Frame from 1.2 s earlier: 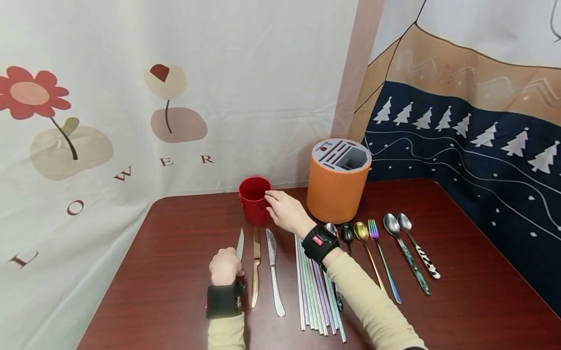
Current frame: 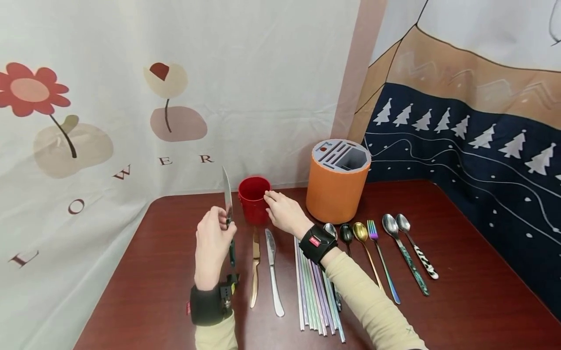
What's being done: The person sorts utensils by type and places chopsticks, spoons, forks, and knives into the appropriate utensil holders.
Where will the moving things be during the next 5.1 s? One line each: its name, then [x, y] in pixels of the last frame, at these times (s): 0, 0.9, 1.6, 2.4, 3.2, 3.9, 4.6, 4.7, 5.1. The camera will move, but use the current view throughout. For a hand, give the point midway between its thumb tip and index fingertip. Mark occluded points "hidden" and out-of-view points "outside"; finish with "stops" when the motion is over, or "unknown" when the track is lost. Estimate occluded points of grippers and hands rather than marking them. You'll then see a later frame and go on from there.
knife with green patterned handle: [231, 224] [238, 170] [250, 187] [242, 190] [249, 186] stops
left hand: [228, 220] [240, 170] [249, 185] [240, 190] [245, 221] [260, 262] stops

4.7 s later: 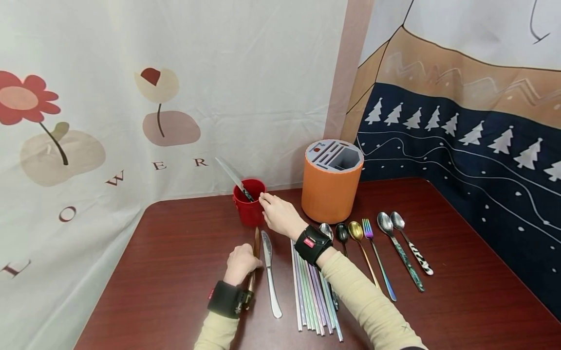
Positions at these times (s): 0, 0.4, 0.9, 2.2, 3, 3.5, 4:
gold knife: [254, 265] [253, 264] [241, 243] [233, 182] [239, 191] [239, 194] [244, 189]
left hand: [257, 265] [254, 263] [242, 238] [232, 180] [237, 191] stops

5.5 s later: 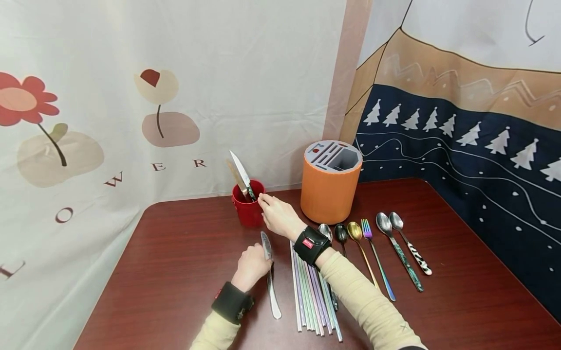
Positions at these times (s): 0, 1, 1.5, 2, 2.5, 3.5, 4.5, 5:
silver knife: [270, 273] [265, 272] [256, 259] [249, 241] [229, 199] [225, 171] [237, 192] [237, 193]
left hand: [267, 260] [267, 268] [257, 251] [246, 235] [226, 197] [223, 169] [233, 188] [233, 189]

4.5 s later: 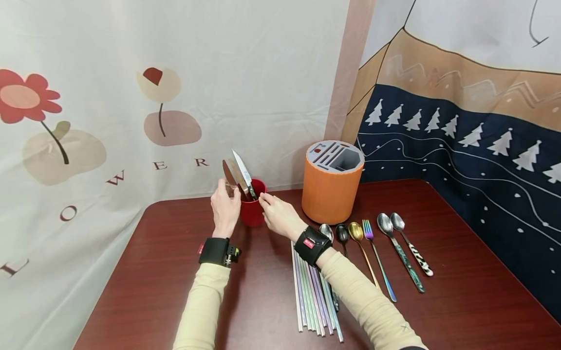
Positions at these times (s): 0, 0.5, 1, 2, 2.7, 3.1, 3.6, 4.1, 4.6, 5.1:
left hand: [234, 188] [234, 188] [232, 188] [243, 203] [247, 202] [291, 181] [333, 174] stops
right hand: [262, 206] [261, 206] [261, 206] [263, 208] [308, 212] [346, 213] [403, 215] [411, 236] [412, 243] [415, 247]

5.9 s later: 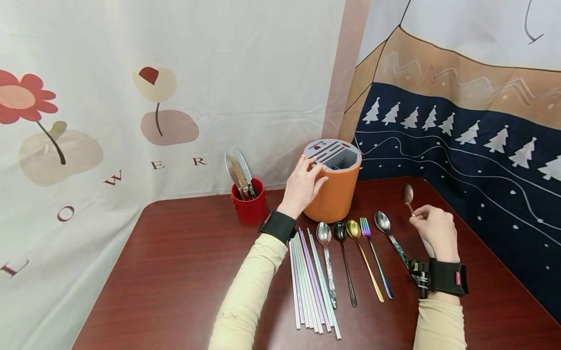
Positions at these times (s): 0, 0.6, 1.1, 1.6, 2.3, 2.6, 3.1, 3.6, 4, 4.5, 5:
spoon with black-and-white handle: [419, 224] [427, 185] [405, 143] [359, 144] [346, 160] stops
spoon with green patterned handle: [397, 249] [397, 249] [397, 249] [397, 249] [397, 249] [397, 249] [397, 249] [397, 249] [397, 249] [397, 248] [398, 236]
right hand: [418, 217] [432, 182] [406, 140] [364, 139] [349, 155] [352, 154] [364, 163] [387, 209] [396, 242] [397, 245] [397, 228]

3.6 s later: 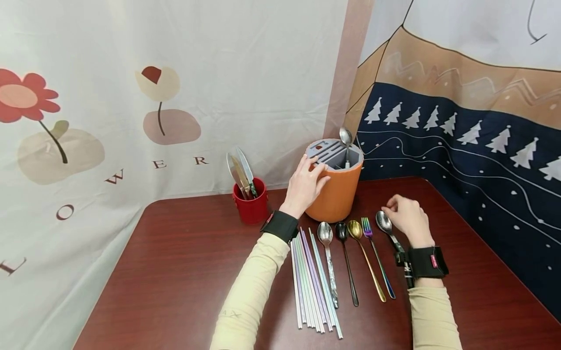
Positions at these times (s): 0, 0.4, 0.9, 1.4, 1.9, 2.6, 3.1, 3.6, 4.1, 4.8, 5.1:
spoon with green patterned handle: [399, 249] [399, 249] [399, 248] [401, 235] [402, 202] [421, 159] [368, 143] [351, 149] [347, 151] stops
right hand: [389, 208] [398, 242] [399, 245] [399, 228] [407, 196] [424, 155] [374, 135] [354, 146] stops

